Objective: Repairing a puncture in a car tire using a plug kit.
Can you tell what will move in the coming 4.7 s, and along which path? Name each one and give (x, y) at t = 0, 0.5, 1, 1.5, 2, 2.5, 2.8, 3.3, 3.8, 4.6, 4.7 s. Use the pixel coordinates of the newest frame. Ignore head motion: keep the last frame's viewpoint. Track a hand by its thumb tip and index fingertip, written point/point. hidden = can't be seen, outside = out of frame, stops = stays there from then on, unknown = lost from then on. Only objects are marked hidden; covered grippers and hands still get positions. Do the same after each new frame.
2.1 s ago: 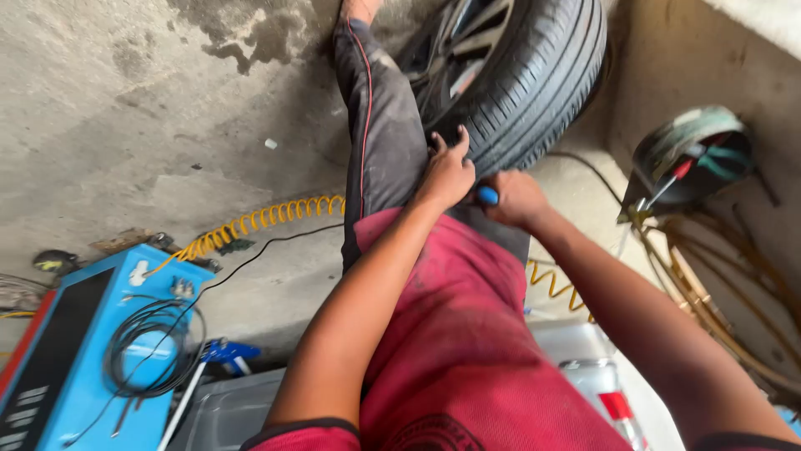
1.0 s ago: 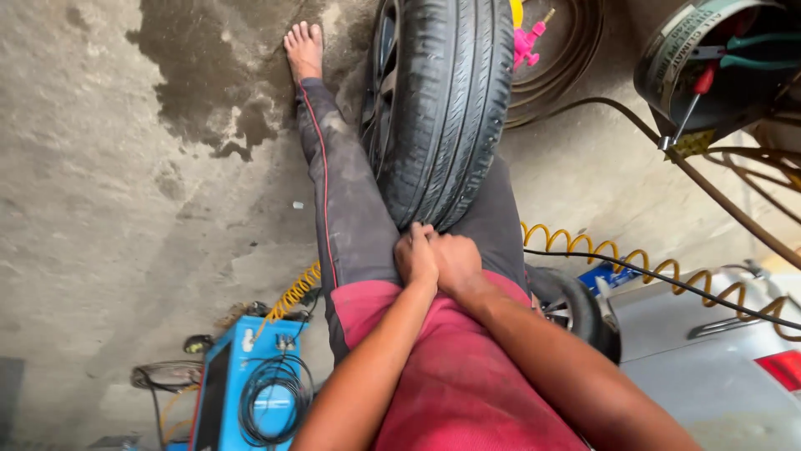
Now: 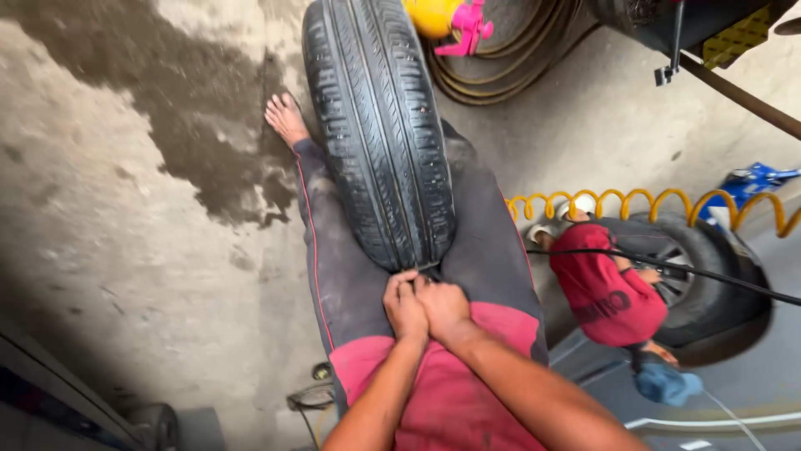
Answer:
car tire on alloy wheel: (379, 132) (381, 146) (380, 147) (380, 140) (383, 146) (383, 140) (376, 148) (387, 159) (380, 181) (373, 153) (379, 169)
blue T-handle reamer tool: (428, 276) (423, 278) (419, 280) (418, 281) (415, 273) (412, 273) (424, 276) (446, 283) (474, 291) (456, 301) (432, 342)
left hand: (404, 279)/(415, 273) (404, 281)/(411, 288) (403, 274)/(408, 282) (408, 276)/(411, 283) (402, 275)/(407, 281) (404, 272)/(407, 276) (400, 288)/(403, 296) (407, 276)/(408, 268) (425, 257)/(365, 237) (440, 218)/(380, 186) (441, 228)/(381, 196)
right hand: (422, 289)/(424, 281) (421, 296)/(425, 293) (418, 295)/(422, 288) (417, 286)/(419, 285) (414, 288)/(418, 284) (413, 281)/(417, 276) (411, 286)/(413, 280) (428, 297)/(429, 293) (450, 291)/(475, 290) (469, 290)/(467, 282) (449, 336)/(420, 316)

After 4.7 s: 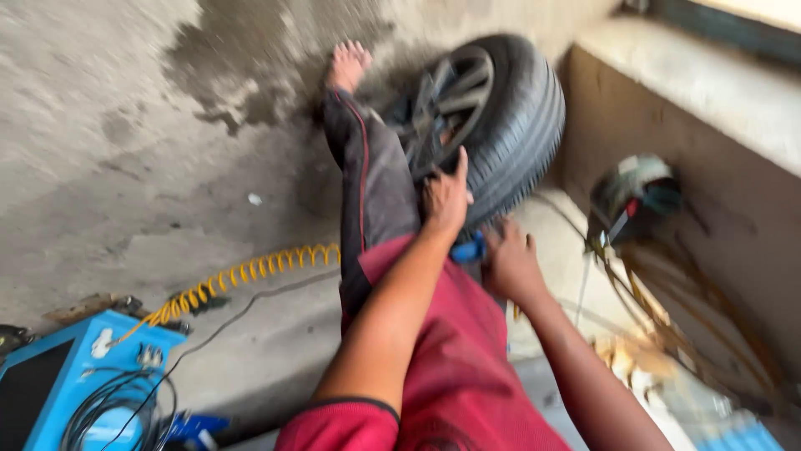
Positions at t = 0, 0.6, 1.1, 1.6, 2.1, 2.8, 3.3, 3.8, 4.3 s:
car tire on alloy wheel: (478, 132) (473, 131) (479, 128) (490, 126) (480, 133) (474, 122) (487, 111) (491, 117) (486, 112)
blue T-handle reamer tool: (468, 249) (490, 243) (478, 243) (466, 243) hidden hidden hidden hidden hidden
left hand: (470, 195)/(464, 147) (464, 195)/(461, 148) (464, 194)/(461, 147) (459, 189)/(453, 151) (431, 208)/(435, 224) (432, 215)/(438, 221) (446, 209)/(449, 214) (444, 201)/(450, 213) (450, 197)/(451, 210)
right hand: (491, 246)/(483, 224) (506, 213)/(514, 198) (483, 247)/(485, 234) (470, 247)/(475, 239) (442, 232)/(443, 232) (431, 231)/(431, 226) (433, 233)/(435, 229) (437, 233)/(439, 229) (423, 237)/(421, 239)

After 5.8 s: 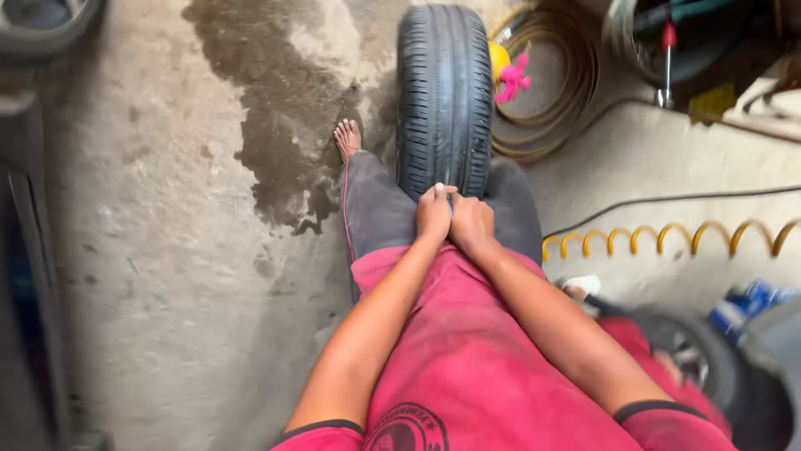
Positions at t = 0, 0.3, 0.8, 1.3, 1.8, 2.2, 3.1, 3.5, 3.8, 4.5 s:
car tire on alloy wheel: (444, 103) (448, 94) (458, 109) (445, 108) (449, 109) (445, 105) (440, 101) (446, 107) (453, 97) (427, 130)
blue T-handle reamer tool: hidden (446, 205) (447, 198) (409, 209) (425, 186) (410, 173) (444, 209) hidden hidden hidden
left hand: (437, 184)/(451, 190) (420, 182)/(428, 173) (453, 176)/(440, 147) (448, 178)/(434, 147) (451, 171)/(436, 147) (450, 170)/(435, 144) (447, 184)/(445, 188) (449, 203)/(456, 204) (443, 205)/(450, 206) (415, 188)/(419, 194)
right hand: (451, 212)/(454, 214) (452, 210)/(473, 203) (463, 198)/(476, 190) (450, 202)/(444, 175) (447, 186)/(457, 171) (448, 204)/(440, 191) (461, 212)/(471, 198) (459, 213)/(468, 212) (455, 220)/(462, 217) (415, 238)/(420, 239)

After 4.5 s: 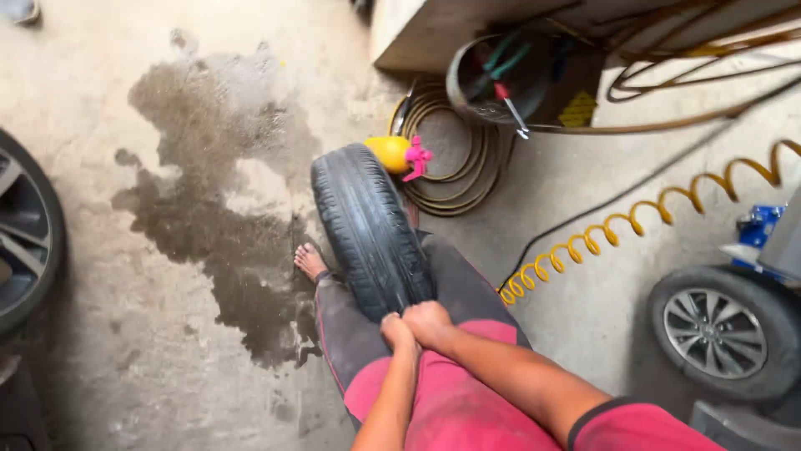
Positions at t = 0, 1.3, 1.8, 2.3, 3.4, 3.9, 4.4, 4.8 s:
car tire on alloy wheel: (372, 229) (376, 158) stops
yellow packet of plug strips: (577, 110) (577, 110) (608, 76) (581, 82) (547, 304) (560, 285) (561, 320) (556, 327)
right hand: (407, 320)/(412, 318) (607, 91)/(600, 91) (609, 84)/(621, 93) (593, 81)/(595, 85) (587, 345)/(619, 331) (643, 350)/(647, 327) (639, 350)/(620, 365) (627, 335)/(629, 317)

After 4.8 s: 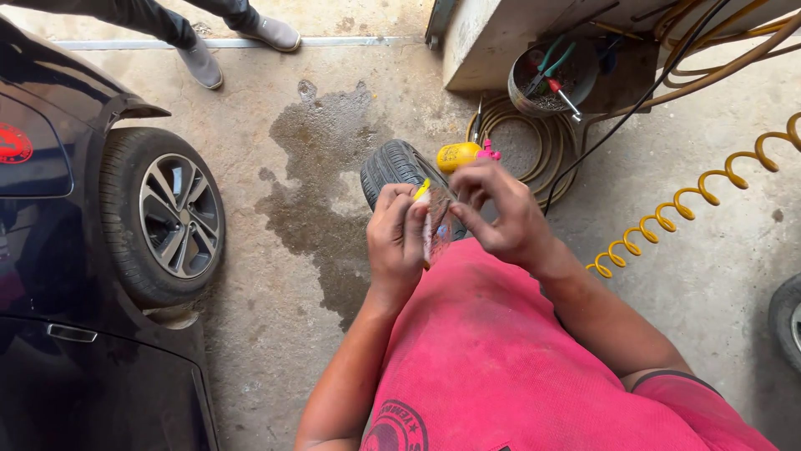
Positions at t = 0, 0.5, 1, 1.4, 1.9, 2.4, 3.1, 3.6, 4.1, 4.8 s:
yellow packet of plug strips: (428, 219) (449, 214) (445, 165) (489, 65) (488, 73) (498, 80) stops
brown tire plug strip: hidden hidden (488, 185) (510, 130) (549, 82) (521, 98) (382, 184) (418, 144) (412, 139) (448, 192)
blue T-handle plug insertion tool: hidden hidden hidden hidden (549, 44) (549, 44) (543, 75) (539, 99) (442, 174) (450, 237)
left hand: (418, 202)/(422, 207) (451, 210)/(440, 217) (415, 131)/(420, 145) (481, 51)/(463, 60) (483, 73)/(476, 69) (520, 88)/(519, 93) (389, 186)/(393, 187) (437, 152)/(436, 147) (420, 160)/(424, 154) (442, 200)/(450, 184)
right hand: (455, 208)/(455, 197) (471, 240)/(471, 229) (503, 231)/(516, 226) (518, 142)/(524, 154) (551, 94)/(547, 106) (528, 96)/(524, 107) (566, 96)/(563, 102) (555, 77)/(558, 79) (441, 131)/(437, 134) (490, 113)/(482, 116)

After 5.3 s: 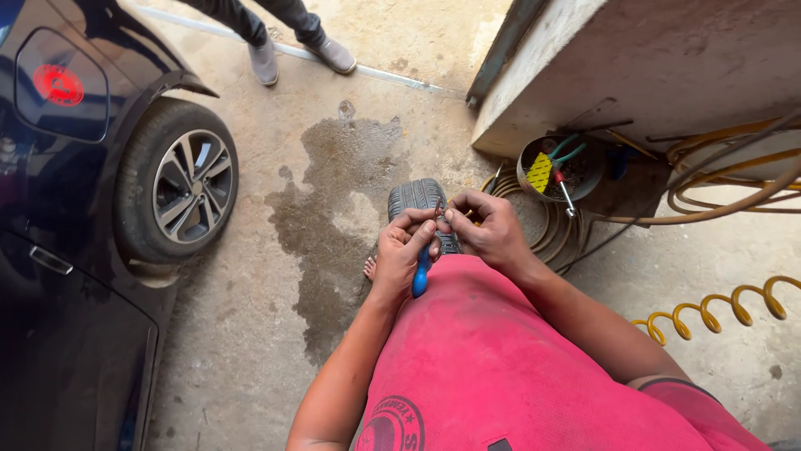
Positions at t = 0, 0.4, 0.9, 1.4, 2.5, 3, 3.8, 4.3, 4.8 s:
blue T-handle plug insertion tool: (421, 273) (423, 274) (424, 274) hidden (380, 239) (385, 239) (379, 242) (380, 244) (386, 241)
left hand: (432, 225)/(437, 214) (434, 226)/(437, 215) (434, 227)/(438, 215) (438, 231)/(443, 216) (426, 230)/(428, 217) (428, 233)/(430, 218) (422, 229)/(420, 215) stops
right hand: (449, 214)/(447, 217) (449, 213)/(449, 213) (448, 210)/(448, 210) (454, 211)/(452, 208) (447, 216)/(443, 211) (443, 212)/(442, 213) (446, 210)/(436, 201) (441, 210)/(440, 206) (434, 206)/(434, 206)

